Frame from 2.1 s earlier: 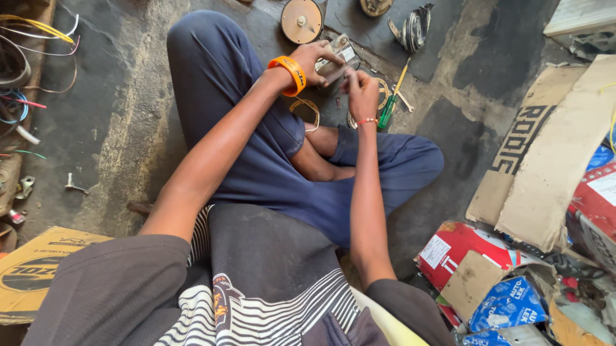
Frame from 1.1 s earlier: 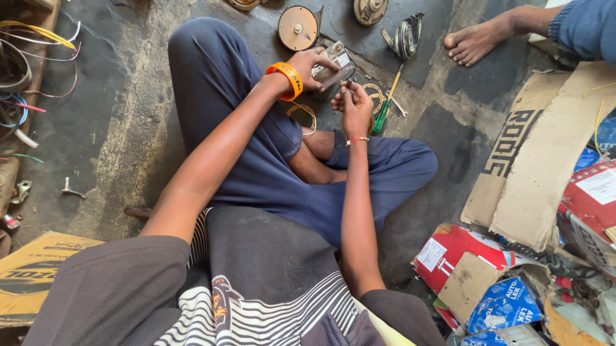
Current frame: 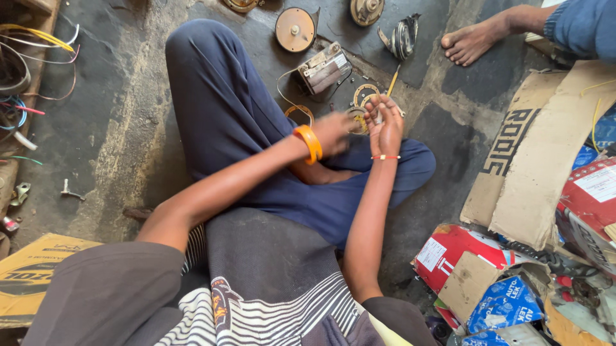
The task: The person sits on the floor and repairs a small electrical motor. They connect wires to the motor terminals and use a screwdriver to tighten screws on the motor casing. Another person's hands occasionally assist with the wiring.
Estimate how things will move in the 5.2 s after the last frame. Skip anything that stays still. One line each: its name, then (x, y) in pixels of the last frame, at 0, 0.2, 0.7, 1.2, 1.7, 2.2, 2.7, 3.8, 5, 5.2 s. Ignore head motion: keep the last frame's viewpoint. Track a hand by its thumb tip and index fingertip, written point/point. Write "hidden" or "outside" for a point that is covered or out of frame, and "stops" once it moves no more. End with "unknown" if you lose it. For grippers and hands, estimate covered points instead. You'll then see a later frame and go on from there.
small copper-coloured contact strip: hidden hidden hidden hidden hidden hidden hidden (333, 82) (351, 67) (339, 78)
left hand: (343, 144)/(359, 122) (342, 163)/(361, 137) (344, 130)/(345, 133) (321, 104)/(328, 112) (331, 108)/(336, 113) (331, 105)/(335, 111) (334, 78)/(338, 61) (317, 90)/(336, 71) stops
right hand: (383, 104)/(381, 97) (389, 105)/(387, 96) (370, 105)/(370, 94) (407, 155)/(445, 164) (412, 159)/(417, 160) (323, 131)/(326, 120) (342, 92)/(343, 85) (332, 82)/(336, 85) (349, 72)/(351, 76) (344, 76)/(344, 77)

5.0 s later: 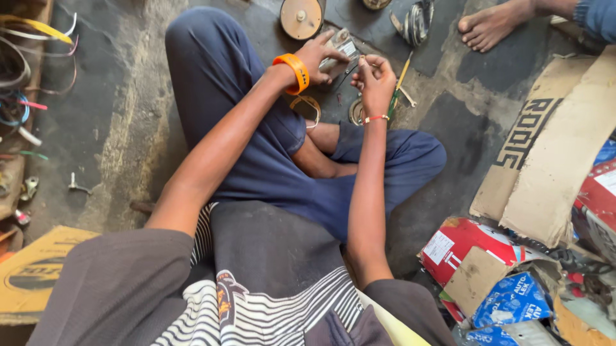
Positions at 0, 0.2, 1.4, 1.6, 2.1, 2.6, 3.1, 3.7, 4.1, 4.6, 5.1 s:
small copper-coloured contact strip: (362, 59) (350, 70) (333, 80) (333, 80) (335, 77) (338, 74) (340, 71) (341, 68) (343, 70) (351, 71) (342, 78)
right hand: (360, 63)/(362, 68) (355, 68)/(354, 69) (337, 76)/(341, 80) (337, 76)/(340, 80) (343, 73)/(345, 76) (372, 66)/(371, 63) (347, 72)/(345, 74) (342, 73)/(338, 81) (342, 73)/(340, 82) (351, 74)/(351, 71) (343, 78)/(343, 77)

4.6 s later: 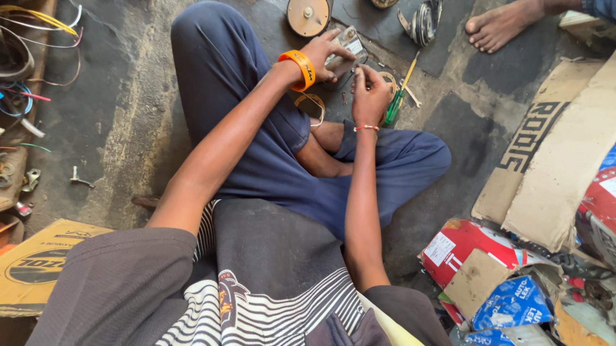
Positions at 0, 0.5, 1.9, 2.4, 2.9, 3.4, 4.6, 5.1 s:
small copper-coloured contact strip: (357, 67) (347, 74) (361, 59) (350, 67) (347, 67) (343, 68) hidden (355, 64)

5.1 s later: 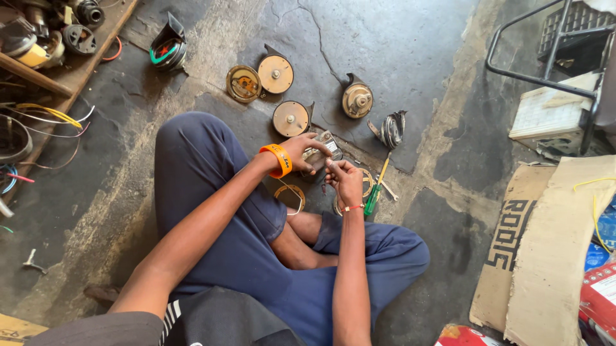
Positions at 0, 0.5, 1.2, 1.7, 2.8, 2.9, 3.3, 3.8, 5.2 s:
small copper-coloured contact strip: (328, 161) (327, 162) (325, 163) (329, 160) (327, 167) (327, 168) (323, 167) (329, 166) (323, 184)
left hand: (310, 174)/(327, 153) (311, 175)/(329, 154) (312, 173)/(331, 153) (312, 173)/(330, 152) (312, 176)/(330, 154) (312, 176)/(330, 153) (313, 175)/(330, 153) (312, 177)/(331, 155) (325, 161)/(334, 141)
right hand: (328, 163)/(328, 167) (331, 164)/(330, 167) (327, 163)/(328, 169) (326, 164)/(327, 169) (330, 168)/(330, 171) (327, 169)/(327, 173) (325, 168)/(325, 172) (325, 168)/(328, 173) (409, 266)/(415, 266)

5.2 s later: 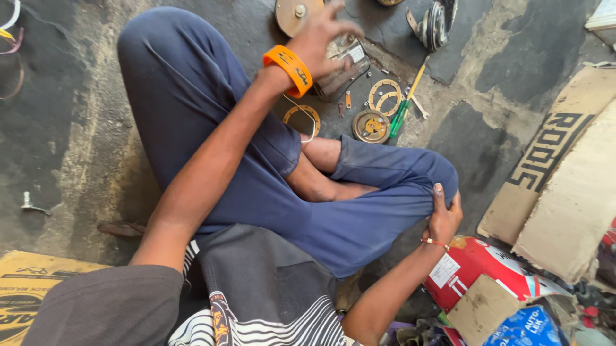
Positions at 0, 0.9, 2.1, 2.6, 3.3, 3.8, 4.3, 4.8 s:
boxy metal motor with white label: (341, 71) (341, 71) (337, 62) (336, 60) (335, 54) (333, 55) stops
small silver contact strip: hidden (315, 78) (356, 70) (367, 74) (341, 75) stops
left hand: (347, 65)/(359, 34) (347, 202)/(360, 186) (329, 73)/(355, 56) (328, 80)/(354, 55) (328, 79)/(361, 58) stops
right hand: (438, 188)/(443, 186) (314, 86)/(316, 65) (356, 79)/(354, 76) (360, 72)/(364, 66) (347, 76)/(339, 83) (346, 74)/(340, 79) (348, 74)/(342, 80) (348, 74)/(344, 83)

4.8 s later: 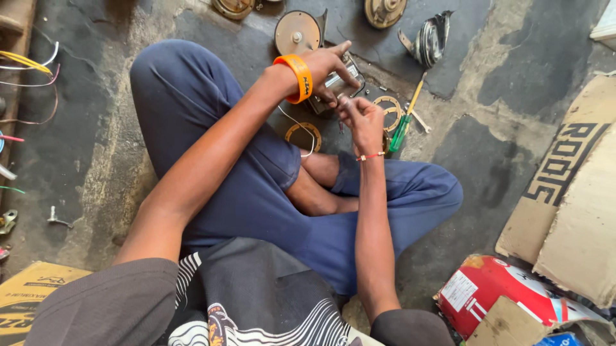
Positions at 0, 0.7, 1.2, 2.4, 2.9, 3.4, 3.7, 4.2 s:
small silver contact strip: (342, 97) (343, 98) (352, 93) (353, 95) (348, 96) (344, 100) (373, 90) (356, 96)
right hand: (349, 95)/(346, 104) (349, 99)/(345, 106) (355, 95)/(350, 105) (356, 95)/(351, 106) (354, 96)/(348, 105) (353, 97)/(347, 108) (374, 91)/(367, 94) (360, 97)/(360, 95)

